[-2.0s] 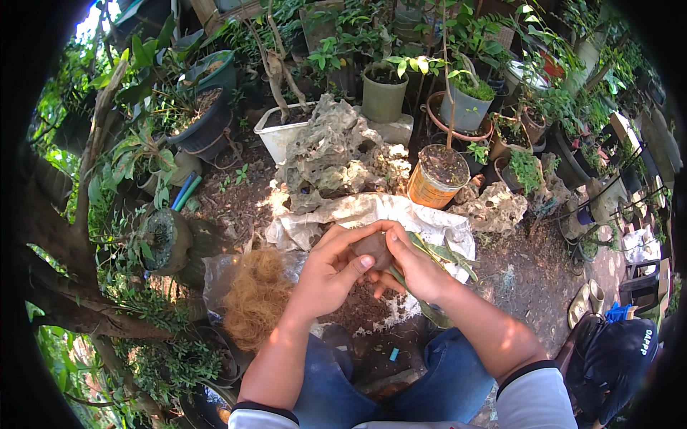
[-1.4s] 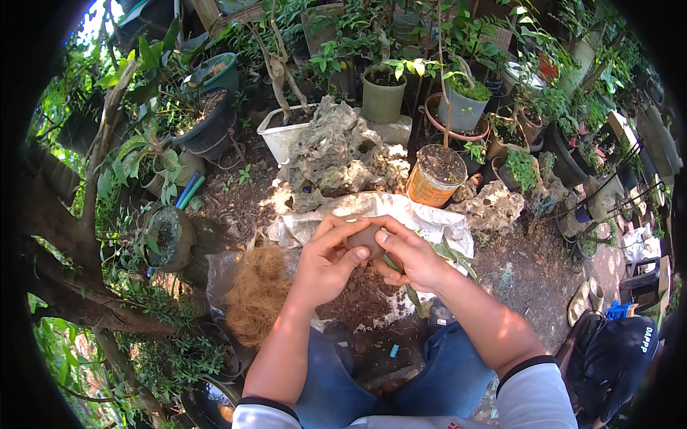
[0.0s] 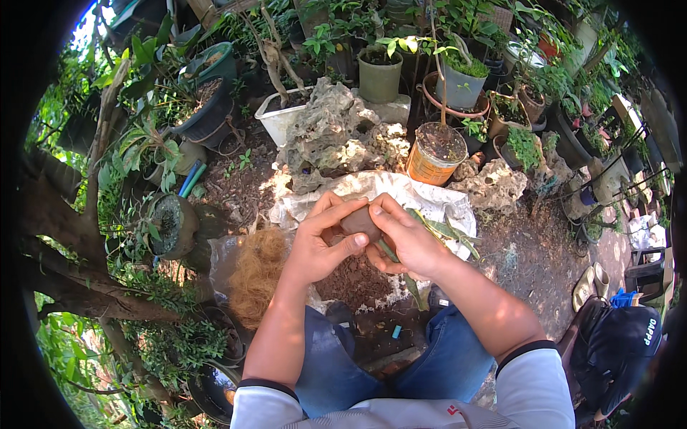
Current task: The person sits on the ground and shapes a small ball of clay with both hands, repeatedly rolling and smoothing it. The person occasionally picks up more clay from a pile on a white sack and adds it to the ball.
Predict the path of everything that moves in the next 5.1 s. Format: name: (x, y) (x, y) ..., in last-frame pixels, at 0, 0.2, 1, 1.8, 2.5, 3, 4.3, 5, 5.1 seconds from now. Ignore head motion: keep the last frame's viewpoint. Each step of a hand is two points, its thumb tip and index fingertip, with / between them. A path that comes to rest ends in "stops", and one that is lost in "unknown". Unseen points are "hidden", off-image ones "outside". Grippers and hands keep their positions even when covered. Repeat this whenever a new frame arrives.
brown clay ball with green plant cutting: (361, 223) (357, 222) (351, 225) (351, 229) (351, 234) (349, 235) (338, 234) stops
left hand: (367, 239)/(365, 206) (363, 235)/(363, 202) (366, 248)/(360, 203) (355, 247)/(352, 189) (361, 259)/(355, 189) (352, 259)/(357, 194) (325, 188)/(327, 169) (296, 191)/(330, 217) (305, 190)/(336, 217)
right hand: (375, 205)/(366, 220) (369, 210)/(359, 217) (357, 215)/(349, 221) (365, 207)/(340, 214) (372, 202)/(343, 226) (367, 209)/(341, 212) (348, 246)/(351, 246) (336, 268)/(340, 208) (334, 268)/(336, 207)

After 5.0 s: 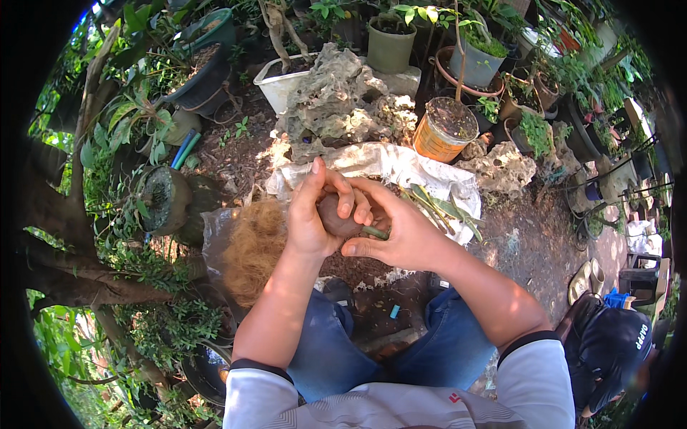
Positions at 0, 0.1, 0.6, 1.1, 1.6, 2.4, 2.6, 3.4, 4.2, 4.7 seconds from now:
brown clay ball with green plant cutting: (340, 216) (341, 214) (342, 219) (344, 221) (352, 217) (345, 212) (344, 214) (354, 219) (316, 210) (308, 202)
left hand: (301, 160)/(340, 191) (311, 160)/(345, 192) (326, 158)/(341, 200) (338, 163)/(346, 203) (346, 165)/(359, 210) (297, 160)/(365, 204) (292, 162)/(361, 206) (309, 156)/(368, 174) (264, 155)/(307, 163) (264, 153)/(305, 185)
right hand: (344, 251)/(350, 181) (342, 250)/(345, 180) (346, 250)/(342, 193) (349, 244)/(350, 201) (340, 243)/(355, 207) (341, 231)/(357, 204) (338, 231)/(355, 206) (355, 206)/(353, 190) (345, 246)/(351, 247) (353, 254)/(353, 241)

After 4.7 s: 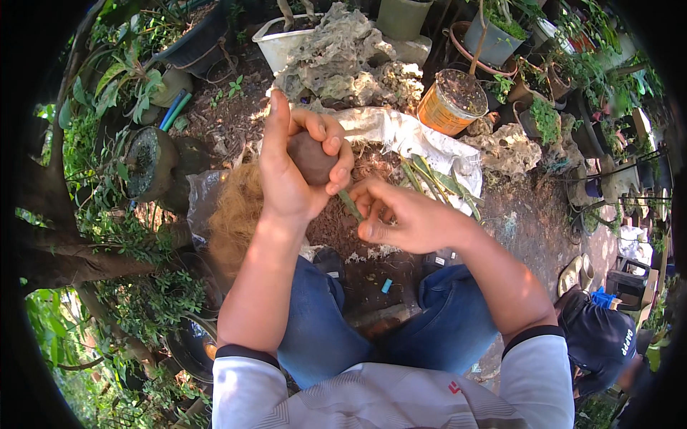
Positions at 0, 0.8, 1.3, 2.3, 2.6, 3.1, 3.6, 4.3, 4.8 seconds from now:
left hand: (263, 97)/(311, 137) (300, 101)/(312, 144) (323, 99)/(329, 137) (326, 104)/(330, 137) (332, 107)/(333, 142) (330, 109)/(328, 141) (330, 112)/(327, 142) (334, 116)/(332, 149) (337, 117)/(334, 148)
right hand: (359, 222)/(356, 208) (392, 168)/(399, 163) (371, 233)/(375, 224) (362, 228)/(366, 218) (360, 226)/(366, 217) (364, 218)/(366, 213) (373, 225)/(378, 217) (361, 214)/(373, 217) (357, 215)/(363, 212)

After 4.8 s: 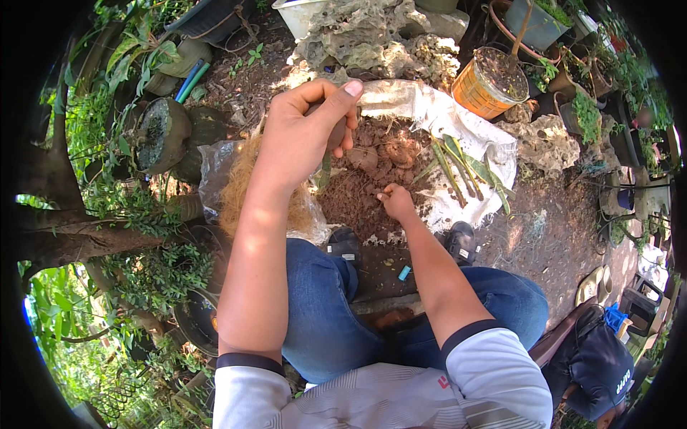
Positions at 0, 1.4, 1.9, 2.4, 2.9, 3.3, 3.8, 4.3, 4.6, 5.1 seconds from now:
brown clay ball with green plant cutting: (335, 132) (321, 103) (338, 106) (328, 113) (361, 130) (357, 126) (362, 127) stops
small bit of brown clay: hidden hidden (414, 154) (420, 151) (422, 130) (432, 125) (420, 130) (418, 130) (422, 128) (417, 130)
left hand: (357, 82)/(351, 119) (363, 76)/(356, 111) (382, 78)/(374, 112) (319, 46)/(344, 92) (405, 135)/(392, 142) (400, 132)/(391, 131) (401, 136)/(397, 135) (405, 143)/(399, 140) (415, 150)/(409, 141) (401, 142)/(403, 141)
right hand: (380, 195)/(387, 192) (386, 137)/(395, 136) (411, 163)/(412, 160) (424, 158)/(420, 144) (427, 141)/(428, 125) (437, 131)/(437, 121) (432, 137)/(428, 127) (432, 137)/(428, 124) (433, 133)/(428, 119) (430, 137)/(425, 125)

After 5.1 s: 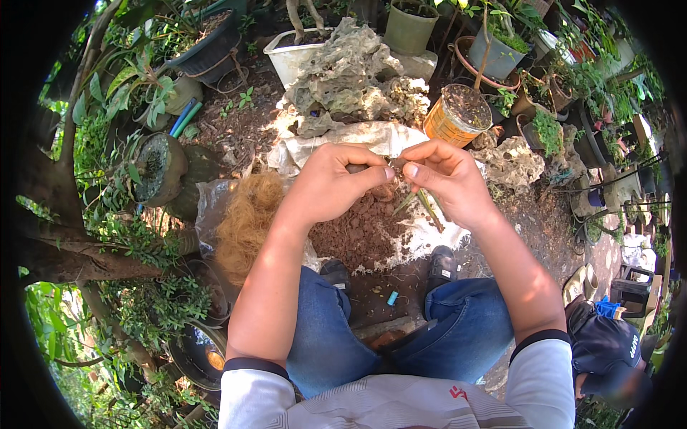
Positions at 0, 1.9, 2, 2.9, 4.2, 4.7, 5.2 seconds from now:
brown clay ball with green plant cutting: (357, 168) (348, 166) (347, 164) (340, 172) (385, 162) (387, 162) (389, 170)
small bit of brown clay: (397, 165) (439, 134) (437, 133) (402, 165) (404, 173) stops
left hand: (386, 175)/(386, 175) (384, 169)/(377, 160) (384, 164)/(376, 157) (326, 107)/(365, 125) (399, 175)/(398, 135) (395, 171)/(399, 135) (397, 186)/(408, 145)
right hand: (408, 169)/(404, 161) (443, 138)/(443, 133) (444, 138)/(443, 134) (411, 164)/(398, 158) (412, 180)/(414, 176) stops

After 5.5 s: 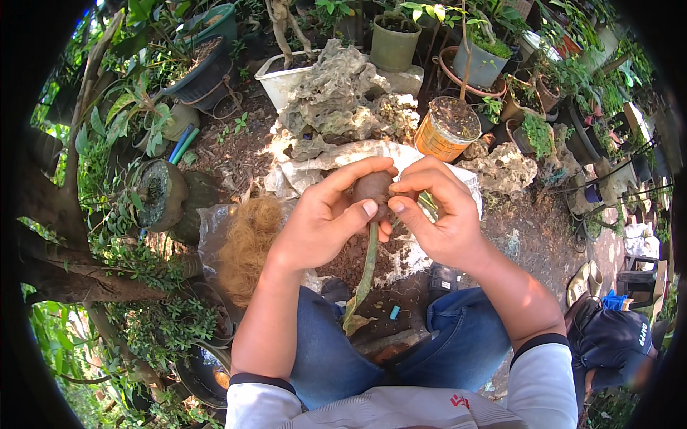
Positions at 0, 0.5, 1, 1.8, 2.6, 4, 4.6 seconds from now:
brown clay ball with green plant cutting: (372, 193) (368, 193) (350, 182) (355, 172) (354, 186) (352, 173) (356, 178)
small bit of brown clay: (390, 198) (386, 201) (406, 175) (409, 183) (409, 185) (393, 197) (391, 198)
left hand: (376, 206)/(387, 166) (376, 203)/(386, 169) (350, 184)/(363, 150) (353, 173)/(364, 139) (371, 206)/(360, 174) (352, 182)/(353, 133) (356, 191)/(356, 134)
right hand: (396, 203)/(398, 193) (392, 208)/(393, 194) (408, 181)/(404, 174) (415, 189)/(401, 173) (415, 186)/(403, 180) (403, 200)/(397, 170) (400, 202)/(394, 179)

